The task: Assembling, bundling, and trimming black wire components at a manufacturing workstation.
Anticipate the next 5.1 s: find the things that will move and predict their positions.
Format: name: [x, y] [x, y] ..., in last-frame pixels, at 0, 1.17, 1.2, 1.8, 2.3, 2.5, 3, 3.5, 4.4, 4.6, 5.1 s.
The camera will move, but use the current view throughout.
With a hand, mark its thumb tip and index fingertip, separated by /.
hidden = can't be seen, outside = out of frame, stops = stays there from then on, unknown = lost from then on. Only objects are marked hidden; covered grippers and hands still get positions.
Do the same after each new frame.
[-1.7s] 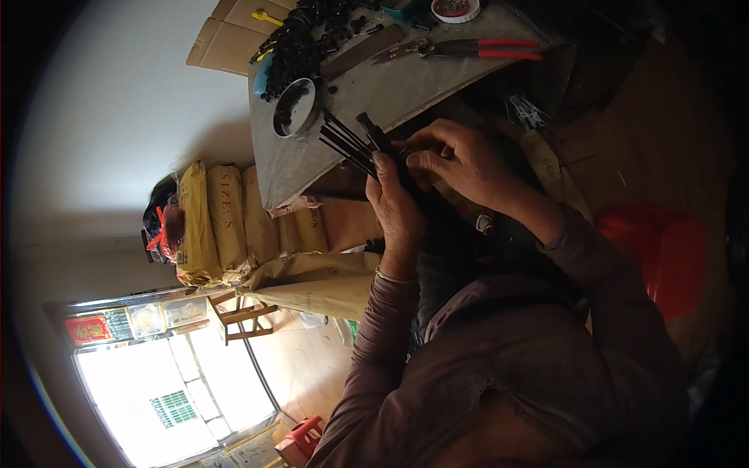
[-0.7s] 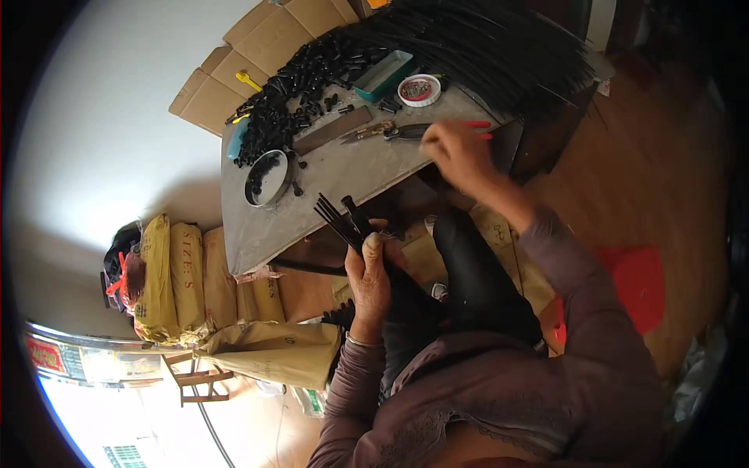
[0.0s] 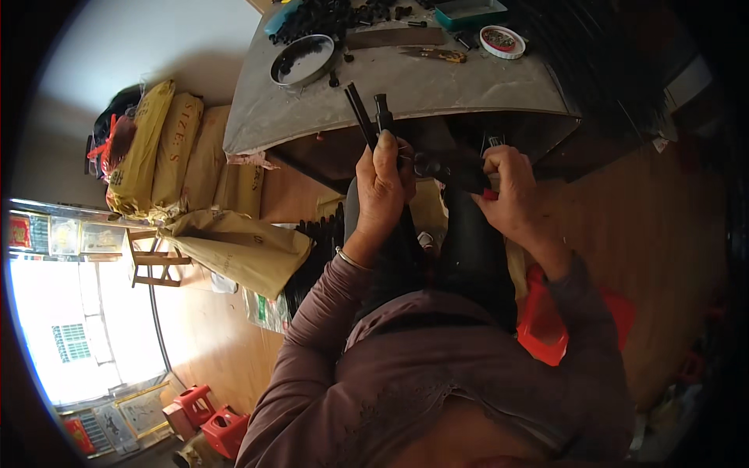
bundle of black umbrella ribs: [390, 158] [389, 169] [386, 171] [374, 175] [381, 175] [376, 170] [384, 166] [383, 162] [397, 163] [384, 159] [380, 158]
red-handled pincers: [466, 175] [462, 235] [462, 233] [455, 222] [443, 244] [439, 240] [461, 195] [462, 159] [465, 177] [460, 181] [458, 171]
left hand: [379, 133]/[404, 153] [379, 155]/[413, 174] [377, 156]/[410, 176] [356, 161]/[402, 180] [363, 159]/[407, 181] [359, 154]/[403, 174] [368, 150]/[405, 167] [377, 141]/[407, 172] [375, 144]/[412, 167] [369, 148]/[407, 172] [390, 142]/[405, 162]
right hand: [477, 183]/[489, 164] [494, 258]/[479, 265] [482, 263]/[477, 258] [468, 267]/[462, 255] [449, 263]/[453, 281] [450, 257]/[456, 276] [492, 214]/[496, 196] [517, 153]/[515, 143] [493, 180]/[497, 171] [489, 196]/[493, 181] [506, 185]/[500, 172]

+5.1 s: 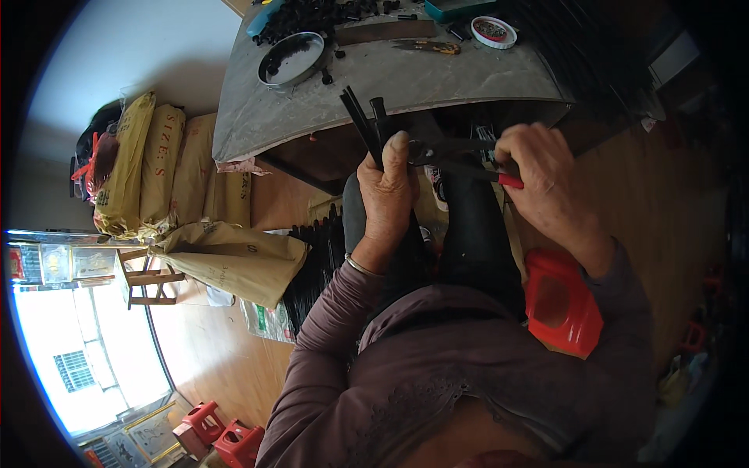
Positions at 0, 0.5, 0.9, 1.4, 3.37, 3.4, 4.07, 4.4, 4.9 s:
bundle of black umbrella ribs: [385, 152] [389, 151] [402, 160] [394, 162] [406, 165] [404, 164] [406, 158] [399, 139] [398, 136]
red-handled pincers: [474, 159] [468, 193] [475, 217] [464, 215] [466, 231] [466, 231] [473, 224] [507, 122] [477, 24]
left hand: [395, 134]/[410, 155] [404, 133]/[414, 146] [398, 133]/[424, 158] [374, 142]/[416, 160] [401, 150]/[437, 173] [399, 148]/[436, 172] [395, 139]/[435, 172] [385, 121]/[423, 148] [383, 105]/[416, 134]
right hand: [513, 171]/[510, 159] [479, 218]/[488, 193] [488, 256]/[477, 245] [482, 254]/[469, 222] [481, 248]/[459, 271] [480, 247]/[458, 266] [470, 243]/[474, 267] [511, 124]/[510, 119] [486, 35]/[490, 30]

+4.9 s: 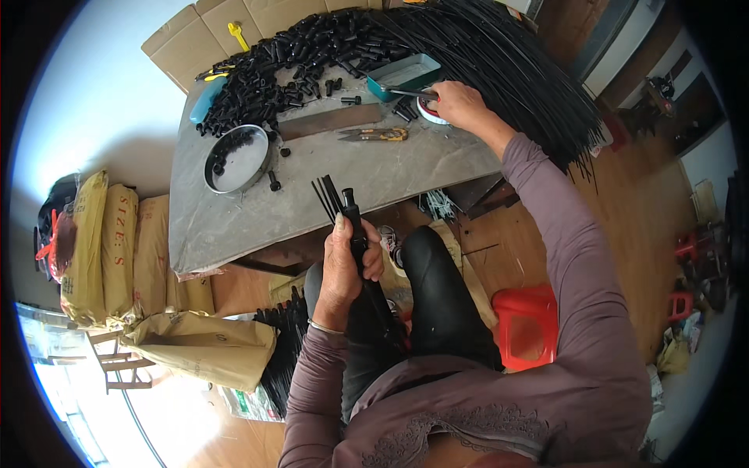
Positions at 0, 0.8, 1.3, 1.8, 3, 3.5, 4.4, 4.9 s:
bundle of black umbrella ribs: [357, 243] [359, 243] [371, 259] [346, 276] [326, 291] [326, 291] [327, 292] [335, 285]
red-handled pincers: [421, 94] [440, 70] [449, 65] [404, 211] [356, 252] [359, 249] [363, 256] [366, 258]
left hand: [338, 214]/[374, 236] [339, 207]/[378, 229] [349, 233]/[386, 246] [325, 271]/[357, 248] [299, 287]/[330, 255] [301, 286]/[334, 256] [305, 283]/[338, 259] [307, 276]/[355, 265]
right hand: [431, 105]/[435, 97] [436, 81]/[444, 75] [439, 77]/[456, 76] [379, 214]/[382, 240] [339, 281]/[340, 286] [342, 280]/[344, 284] [341, 283]/[345, 283] [344, 282]/[348, 272]

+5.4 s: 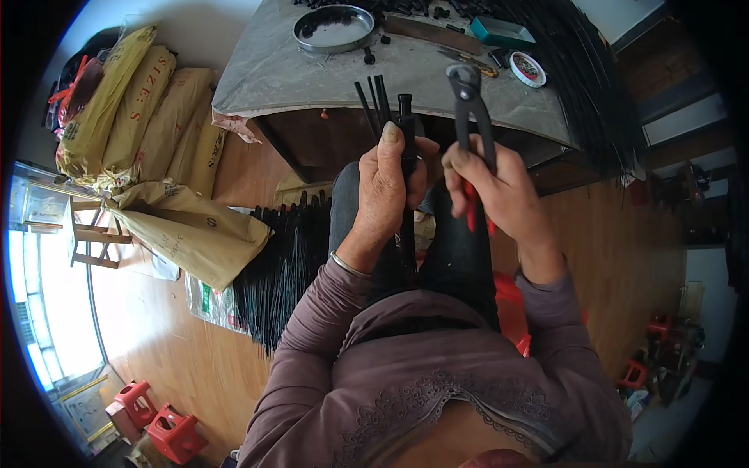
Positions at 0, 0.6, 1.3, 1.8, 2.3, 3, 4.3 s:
bundle of black umbrella ribs: [406, 156] [431, 158] [430, 159] [429, 157] [438, 159] [413, 55] [444, 183]
red-handled pincers: [473, 138] [485, 232] [505, 220] [510, 213] [509, 214] [484, 82] [496, 96]
left hand: [387, 125]/[433, 149] [423, 131]/[459, 171] [421, 132]/[452, 172] [418, 127]/[450, 161] [435, 132]/[460, 164] [447, 61]/[432, 57] [459, 143]/[463, 135]
right hand: [454, 159]/[447, 166] [480, 245]/[464, 248] [490, 236]/[494, 243] [502, 231]/[499, 229] [497, 228]/[495, 222] [483, 98]/[489, 77] [418, 194]/[436, 185]

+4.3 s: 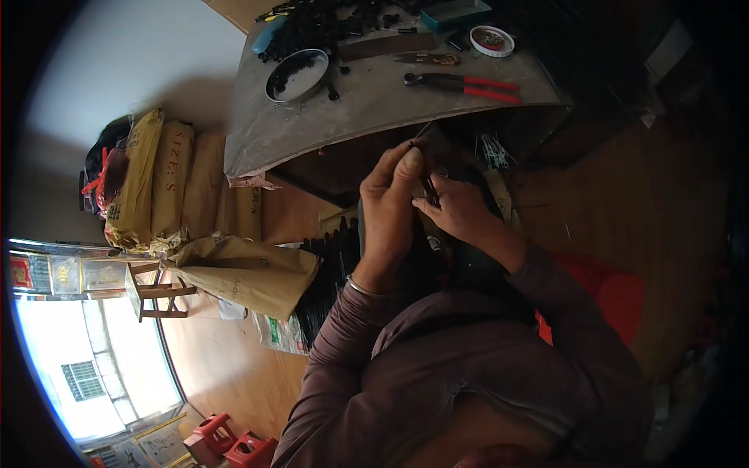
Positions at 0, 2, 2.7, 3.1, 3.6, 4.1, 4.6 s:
bundle of black umbrella ribs: [428, 190] [407, 171] [415, 180] [412, 191] [396, 188] stops
small black plastic cap: hidden hidden [389, 132] [371, 137] [369, 145] [367, 145] [374, 143]
left hand: [411, 155]/[423, 142] [314, 63]/[308, 59] [385, 139]/[389, 124] [353, 135]/[374, 127] [349, 141]/[373, 135] [350, 135]/[368, 135] [361, 130]/[372, 130]
right hand: [416, 204]/[433, 190] [411, 168]/[409, 163] [404, 172]/[402, 170] [402, 184]/[400, 182] [388, 184]/[389, 185] stops

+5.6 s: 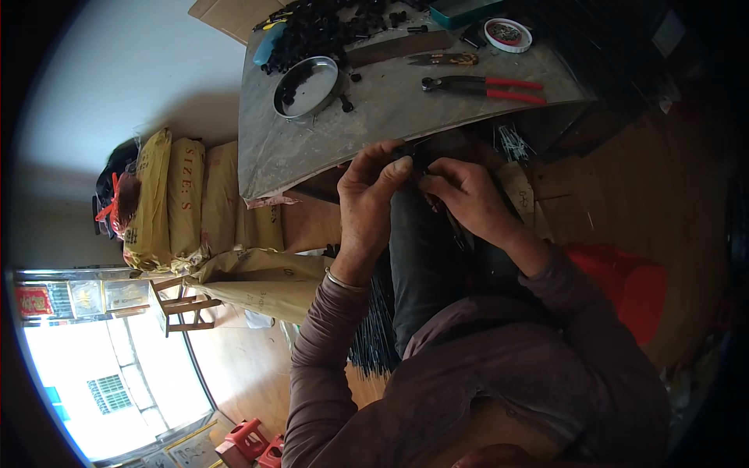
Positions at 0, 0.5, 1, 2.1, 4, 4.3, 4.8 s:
bundle of black umbrella ribs: [440, 201] [451, 211] [445, 205] [449, 219] [417, 223] [407, 216] [420, 208]
red-handled pincers: [483, 87] [483, 87] [483, 87] [483, 87] [483, 87] [479, 85] [477, 166]
small black plastic cap: [408, 156] [421, 175] [415, 157] [413, 182] [406, 208] [397, 196] [410, 187]
left hand: [407, 164]/[403, 148] [410, 180]/[424, 160] [417, 160]/[410, 147] [426, 193]/[422, 175] [373, 188]/[423, 200] [357, 181]/[412, 197] [369, 165]/[425, 177]
right hand: [422, 181]/[422, 184] [432, 198]/[433, 199] [425, 184]/[433, 188] [439, 201]/[441, 207] [426, 179]/[429, 186] [482, 93]/[492, 84] [505, 155]/[502, 136]

